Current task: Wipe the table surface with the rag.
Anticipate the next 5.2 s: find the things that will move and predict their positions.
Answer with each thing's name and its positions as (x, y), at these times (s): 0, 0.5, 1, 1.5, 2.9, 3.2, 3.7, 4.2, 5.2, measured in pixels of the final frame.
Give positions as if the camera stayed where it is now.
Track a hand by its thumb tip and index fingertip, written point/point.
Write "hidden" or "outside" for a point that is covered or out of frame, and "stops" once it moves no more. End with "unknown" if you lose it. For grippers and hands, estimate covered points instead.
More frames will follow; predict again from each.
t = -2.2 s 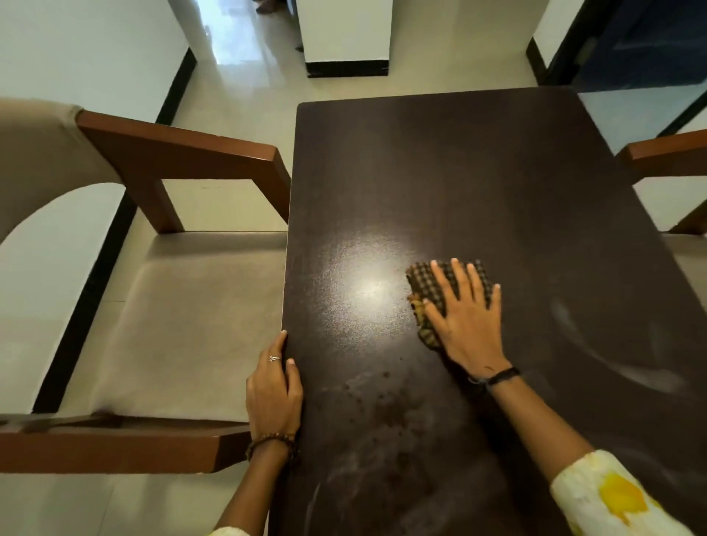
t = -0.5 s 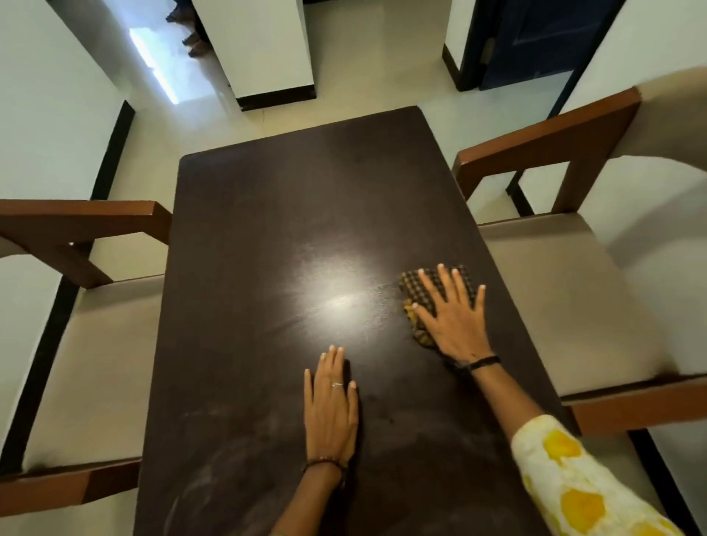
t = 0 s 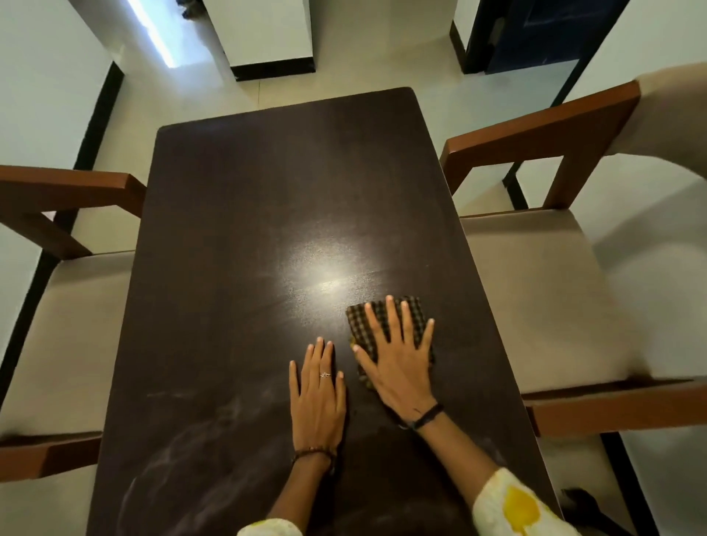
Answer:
checkered rag: (388, 336) (470, 301) (459, 280) (449, 295) (304, 320) (288, 304) (170, 333) (151, 353) (314, 355)
left hand: (338, 373)/(326, 342) (336, 372)/(328, 344) (338, 372)/(329, 344) (337, 370)/(328, 341) (126, 432)/(125, 403) (114, 429)/(115, 408) (109, 437)/(101, 408) (97, 440)/(95, 414) (119, 444)/(122, 403)
right hand: (357, 343)/(371, 309) (443, 298)/(456, 271) (432, 278)/(443, 247) (416, 289)/(441, 262) (281, 323)/(300, 286) (250, 304)/(283, 282) (142, 346)/(162, 308) (114, 372)/(139, 331) (284, 365)/(312, 326)

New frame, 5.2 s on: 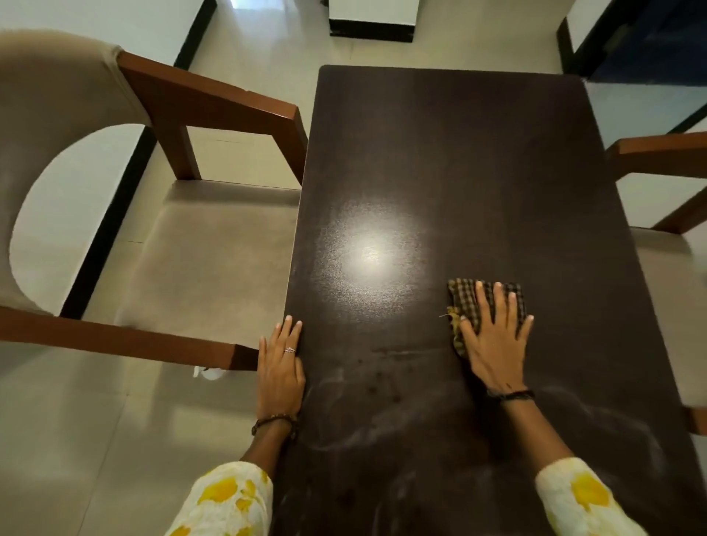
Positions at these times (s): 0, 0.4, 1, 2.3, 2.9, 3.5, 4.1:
checkered rag: (486, 316) (367, 337) (587, 346) (642, 365) (647, 410) (543, 395) (409, 385)
left hand: (289, 357)/(293, 321) (291, 358)/(293, 326) (435, 428)/(427, 394) (507, 441)/(503, 405) (439, 434)/(431, 397) (347, 430)/(344, 395) (321, 423)/(315, 385)
right hand: (461, 319)/(478, 290) (338, 350)/(352, 313) (553, 343)/(579, 315) (624, 363)/(626, 334) (621, 405)/(632, 384) (521, 411)/(532, 371) (376, 394)/(397, 359)

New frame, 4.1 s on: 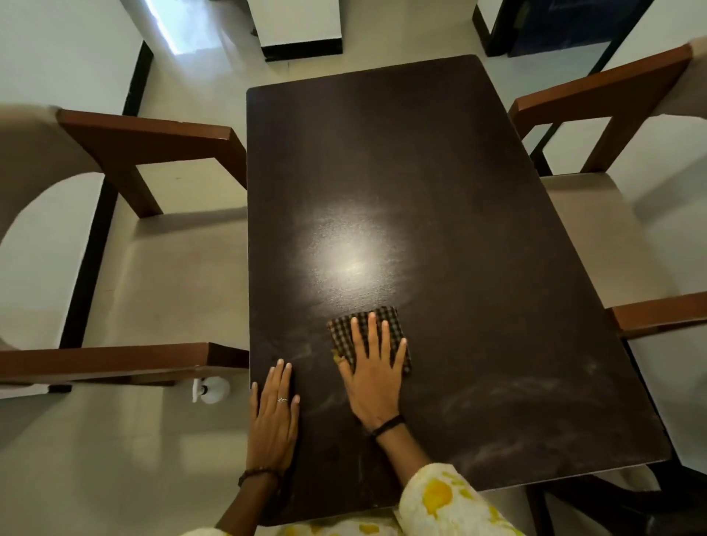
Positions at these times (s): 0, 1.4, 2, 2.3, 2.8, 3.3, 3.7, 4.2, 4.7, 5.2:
checkered rag: (369, 344) (287, 292) (300, 369) (389, 343) (308, 368) (459, 333) (487, 332) (497, 345) (573, 341) (585, 335)
left hand: (295, 392)/(286, 362) (247, 409)/(243, 387) (246, 410)/(247, 389) (248, 407)/(248, 386) (250, 408)/(246, 388) (339, 409)/(324, 382) (427, 410)/(398, 384) (457, 406)/(439, 380) (493, 402)/(474, 377) (491, 406)/(474, 380)
right hand: (340, 357)/(355, 324) (266, 311)/(277, 287) (283, 396)/(286, 356) (365, 353)/(382, 322) (295, 398)/(298, 354) (429, 342)/(444, 315) (476, 349)/(474, 312) (474, 362)/(479, 327) (563, 358)/(564, 319) (571, 344)/(574, 312)

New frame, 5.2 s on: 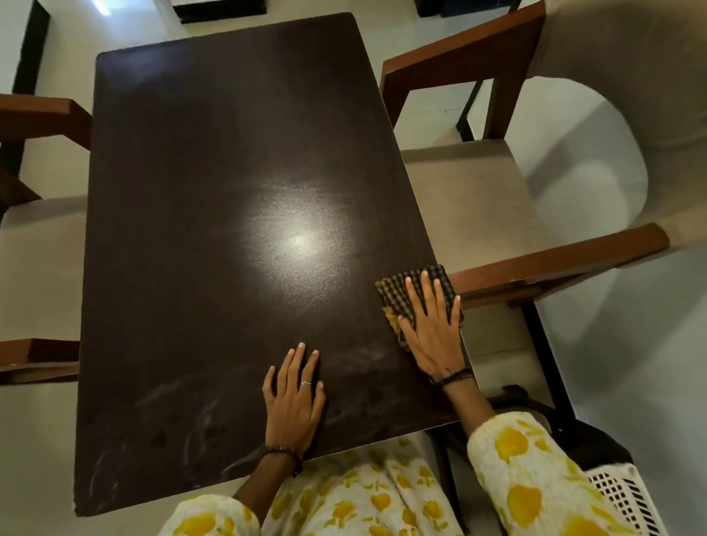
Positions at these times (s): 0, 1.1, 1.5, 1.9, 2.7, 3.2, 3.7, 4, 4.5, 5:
checkered rag: (419, 304) (358, 347) (182, 378) (288, 354) (158, 327) (112, 402) (126, 401) (176, 358) (200, 372) (252, 362)
left hand: (320, 380)/(315, 356) (139, 418)/(134, 390) (122, 417)/(126, 389) (97, 421)/(97, 392) (78, 438)/(109, 439) (79, 440)/(113, 435) (80, 446)/(68, 422) (88, 446)/(71, 418) (120, 438)/(113, 409) (193, 433)/(190, 402)
right hand: (404, 314)/(413, 282) (335, 359)/(359, 328) (151, 408)/(173, 361) (259, 364)/(289, 336) (123, 346)/(157, 311) (89, 436)/(92, 390) (109, 441)/(104, 395) (149, 382)/(168, 339) (180, 401)/(186, 355) (225, 386)/(241, 340)

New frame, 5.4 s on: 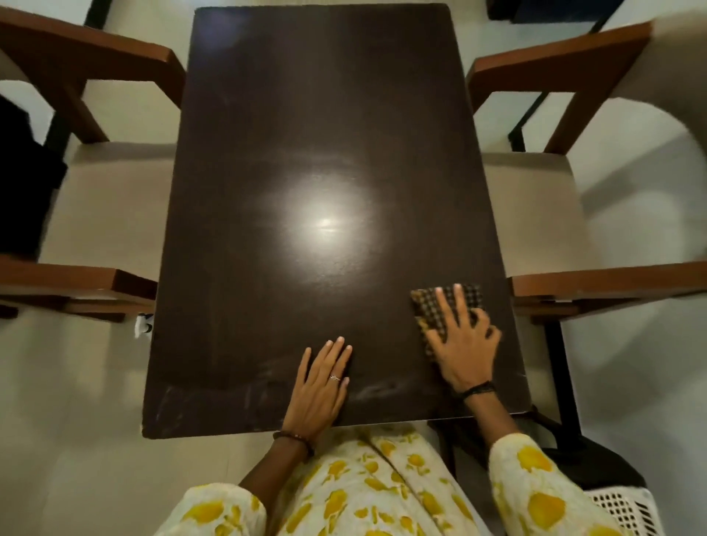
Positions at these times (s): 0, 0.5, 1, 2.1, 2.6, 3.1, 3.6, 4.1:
checkered rag: (449, 319) (428, 347) (498, 367) (394, 373) (349, 366) (420, 380) (253, 376) (295, 380)
left hand: (343, 373)/(345, 345) (380, 375)/(376, 351) (382, 377)/(379, 351) (281, 394)/(286, 359) (205, 403)/(203, 373) (185, 391)/(186, 360) (162, 400)/(164, 356) (153, 394)/(158, 350)
right hand: (427, 328)/(442, 297) (410, 366)/(422, 328) (473, 379)/(493, 346) (371, 402)/(383, 352) (316, 376)/(344, 342) (391, 378)/(424, 355) (231, 406)/(243, 358) (267, 394)/(292, 355)

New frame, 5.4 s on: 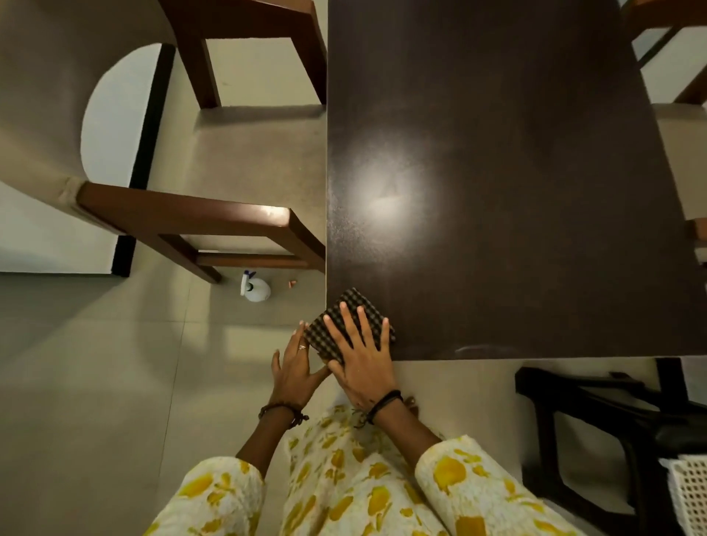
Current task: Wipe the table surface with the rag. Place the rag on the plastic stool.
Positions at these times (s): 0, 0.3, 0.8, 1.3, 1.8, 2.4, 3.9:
checkered rag: (349, 329) (387, 349) (559, 358) (545, 351) (692, 336) outside outside
left hand: (341, 363)/(308, 322) (361, 372)/(315, 324) (408, 386)/(394, 337) (494, 374)/(486, 328) (609, 355)/(611, 313) (677, 370)/(669, 332) outside
right hand: (331, 362)/(331, 318) (375, 382)/(368, 341) (546, 369)/(551, 331) (530, 383)/(524, 342) (672, 340)/(691, 312) outside outside

